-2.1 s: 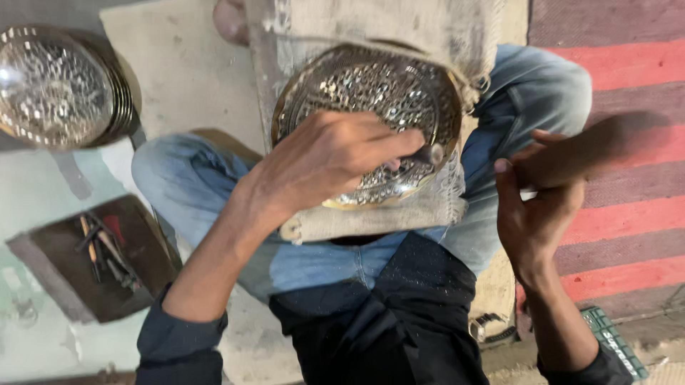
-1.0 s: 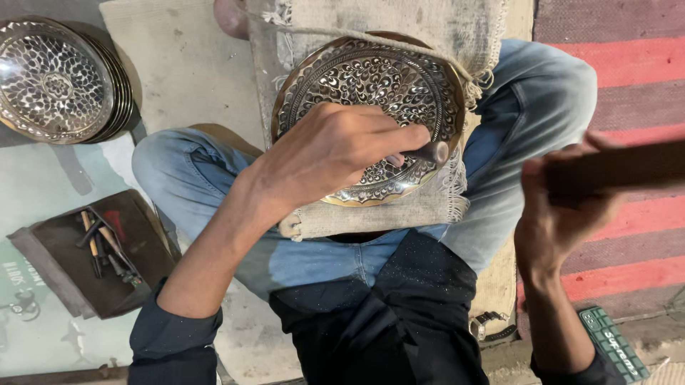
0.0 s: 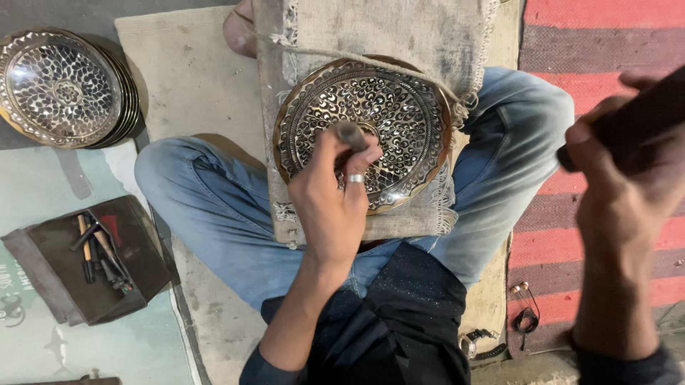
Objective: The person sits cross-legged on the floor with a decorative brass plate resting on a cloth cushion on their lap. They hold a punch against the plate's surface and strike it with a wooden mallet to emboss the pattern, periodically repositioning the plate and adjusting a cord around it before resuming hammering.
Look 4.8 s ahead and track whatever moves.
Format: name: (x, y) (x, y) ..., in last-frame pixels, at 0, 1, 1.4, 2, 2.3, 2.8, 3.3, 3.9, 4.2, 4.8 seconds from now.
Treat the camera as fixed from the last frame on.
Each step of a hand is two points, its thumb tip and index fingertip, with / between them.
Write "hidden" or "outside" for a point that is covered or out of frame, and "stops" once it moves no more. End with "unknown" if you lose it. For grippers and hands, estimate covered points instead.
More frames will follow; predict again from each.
metal punch: (351, 139) (365, 152) (361, 155) (363, 156) (359, 159) (363, 156) (366, 156) (360, 153) (362, 156) (316, 175)
wooden mallet with red tape: (632, 120) (538, 70) (506, 94) (526, 70) (463, 123) (481, 110) (504, 103) (549, 74) (543, 93) (604, 65)
left hand: (364, 147)/(361, 132) (356, 168)/(363, 134) (351, 174)/(360, 141) (351, 170)/(362, 139) (347, 183)/(358, 142) (345, 182)/(362, 145) (346, 171)/(360, 139) (347, 166)/(360, 140) (347, 173)/(361, 142) (332, 167)/(320, 146)
right hand: (576, 140)/(622, 101) (550, 77)/(562, 22) (529, 93)/(531, 54) (544, 100)/(520, 68) (542, 102)/(526, 69) (544, 105)/(531, 74) (540, 104)/(538, 78) (568, 107)/(568, 84) (554, 105)/(553, 81) (553, 110)/(570, 101)

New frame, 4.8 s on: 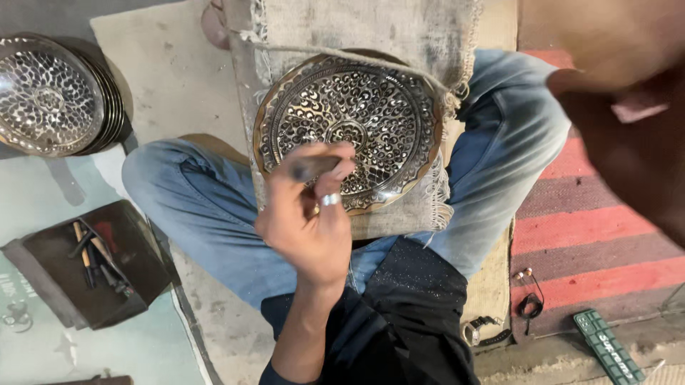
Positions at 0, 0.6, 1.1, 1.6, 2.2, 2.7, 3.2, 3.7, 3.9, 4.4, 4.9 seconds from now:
metal punch: (315, 167) (359, 160) (358, 155) (359, 159) (361, 163) (363, 162) (359, 157) (336, 170) (341, 162) stops
wooden mallet with red tape: (610, 37) (508, 83) (501, 74) (460, 111) (465, 103) (450, 113) (460, 79) (502, 22) (466, 83) (438, 92) (430, 74)
left hand: (330, 158)/(318, 137) (360, 168)/(362, 148) (359, 163)/(360, 145) (354, 181)/(363, 153) (354, 180)/(362, 146) (354, 180)/(362, 148) (350, 168)/(359, 146) (354, 172)/(344, 162) (345, 178)/(346, 155) stops
right hand: (557, 87)/(575, 77) (577, 89)/(573, 59) (580, 64)/(576, 29) (533, 81)/(523, 47) (532, 73)/(522, 53) (523, 95)/(517, 62) (522, 108)/(515, 56) (521, 90)/(556, 21) (534, 75)/(526, 16) (533, 81)/(496, 39) (515, 84)/(486, 22)

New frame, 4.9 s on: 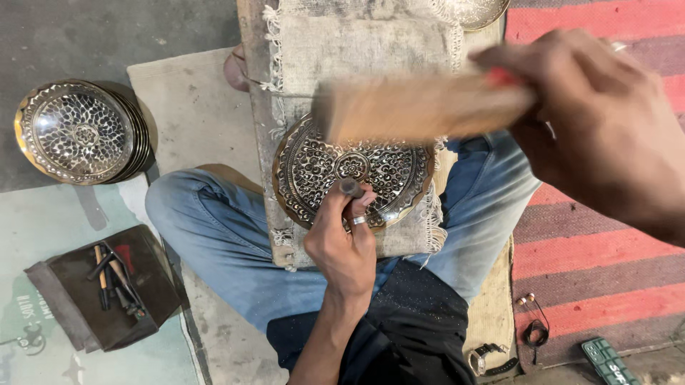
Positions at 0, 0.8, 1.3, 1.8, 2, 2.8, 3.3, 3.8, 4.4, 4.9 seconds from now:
metal punch: (351, 188) (355, 193) (354, 189) (325, 202) (337, 200) (346, 211) stops
wooden mallet with red tape: (430, 107) (421, 148) (446, 119) (497, 58) (474, 78) (383, 143) (406, 151) (412, 158) (389, 152) (412, 156)
left hand: (354, 204)/(352, 180) (354, 210)/(359, 193) (353, 212)/(357, 183) (351, 208)/(326, 190) (362, 205)/(345, 196) (362, 213)/(352, 207) (359, 214)/(346, 200) (362, 217)/(358, 209) (357, 225)/(348, 206) (358, 228)/(353, 207)
right hand: (512, 115)/(480, 60) (499, 132)/(474, 104) (504, 135)/(497, 83) (508, 125)/(525, 69) (520, 108)/(522, 51) (481, 113)/(439, 60) (477, 127)/(428, 82) (497, 125)/(448, 89) (483, 118)/(447, 73) (504, 131)/(465, 87)

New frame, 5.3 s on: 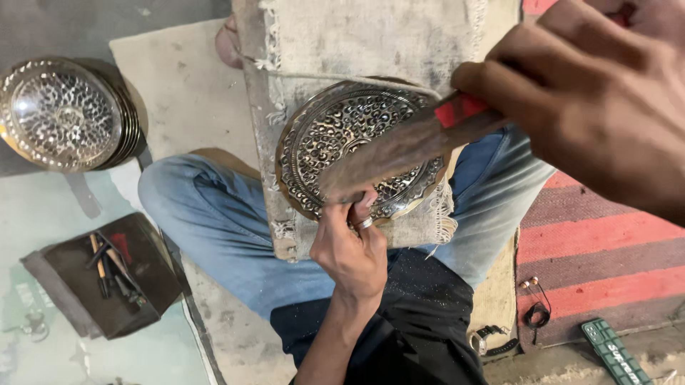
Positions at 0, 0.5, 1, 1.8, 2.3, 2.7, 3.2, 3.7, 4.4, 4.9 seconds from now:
metal punch: (350, 198) (349, 194) (351, 190) (387, 175) (380, 178) (378, 176) (382, 180) (372, 173) (367, 171) (387, 167)
wooden mallet with red tape: (412, 139) (411, 136) (428, 122) (498, 107) (478, 123) (485, 107) (464, 133) (497, 90) (501, 99) (509, 107)
left hand: (360, 213)/(349, 184) (358, 212)/(355, 190) (360, 194)/(358, 183) (375, 206)/(385, 164) (371, 203)/(379, 167) (372, 194)/(379, 168) (372, 195)/(379, 167) (367, 181)/(376, 163) (367, 177)/(373, 162) (373, 186)/(388, 153)
right hand: (506, 110)/(472, 67) (493, 110)/(460, 82) (532, 93)/(503, 72) (575, 79)/(565, 32) (558, 90)/(527, 62) (540, 114)/(529, 74) (532, 124)/(533, 78) (541, 114)/(546, 70) (556, 105)/(554, 76) (566, 119)/(583, 63)

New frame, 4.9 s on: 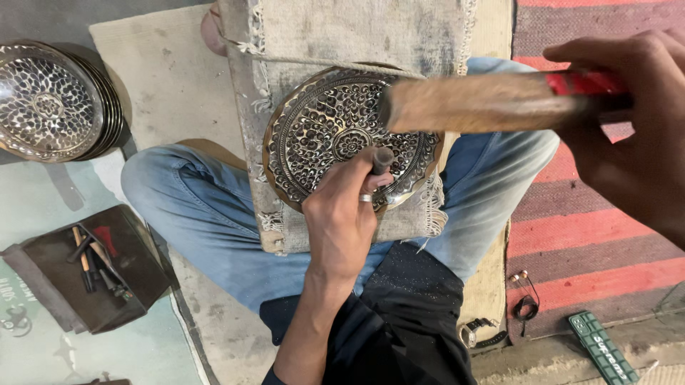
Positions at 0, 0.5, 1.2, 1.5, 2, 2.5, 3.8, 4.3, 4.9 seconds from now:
metal punch: (381, 160) (377, 163) (376, 166) (375, 165) (378, 169) (381, 164) (403, 155) (408, 158) (406, 161)
wooden mallet with red tape: (503, 102) (529, 74) (477, 116) (484, 112) (454, 129) (522, 91) (583, 163) (615, 127) (546, 113)
left hand: (367, 180)/(382, 146) (371, 173)/(377, 153) (357, 187)/(376, 153) (353, 192)/(372, 153) (356, 187)/(373, 155) (360, 183)/(376, 151) (372, 168)/(404, 141) (376, 167)/(403, 148) (371, 168)/(402, 151)
right hand: (559, 114)/(577, 57) (538, 115)/(563, 75) (555, 95)/(529, 64) (541, 108)/(526, 81) (528, 116)/(519, 97) (519, 117)/(531, 76) (490, 196)/(502, 178) (528, 144)/(560, 131) (540, 144)/(575, 121)

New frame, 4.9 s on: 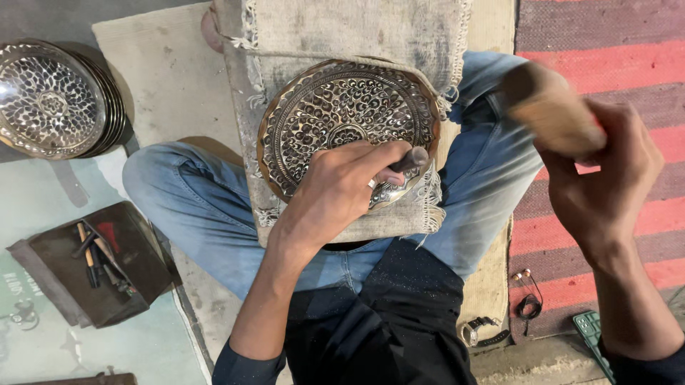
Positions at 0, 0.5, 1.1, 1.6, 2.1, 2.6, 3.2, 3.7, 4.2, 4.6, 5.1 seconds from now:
embossed brass plate: (348, 135) (348, 135) (348, 135) (348, 135) (348, 135) (348, 135) (348, 135) (348, 135) (348, 135) (348, 135) (362, 138)
metal punch: (410, 159) (409, 162) (410, 164) (413, 164) (418, 160) (337, 163) (349, 166) (131, 141) (203, 57) (212, 81) (74, 104)
wooden mallet with red tape: (553, 110) (492, 141) (532, 139) (494, 149) (511, 146) (606, 63) (575, 66) (655, 122) hidden hidden hidden
left hand: (375, 166)/(406, 149) (378, 167)/(403, 150) (376, 167)/(404, 149) (379, 170)/(410, 149) (380, 170)/(412, 144) (349, 171)/(342, 159) (345, 178)/(350, 154) (141, 130)/(124, 128) (233, 36)/outside (249, 68)/(246, 52) (111, 94)/(94, 88)
right hand: (546, 142)/(583, 118) (551, 141)/(544, 129) (514, 152)/(534, 145) (538, 160)/(537, 146) (520, 155)/(529, 150) (545, 130)/(586, 94) (513, 115)/(520, 88) (611, 132)/(654, 103) (469, 188)/(480, 172) (547, 139)/(557, 128) (434, 143)/(432, 131)

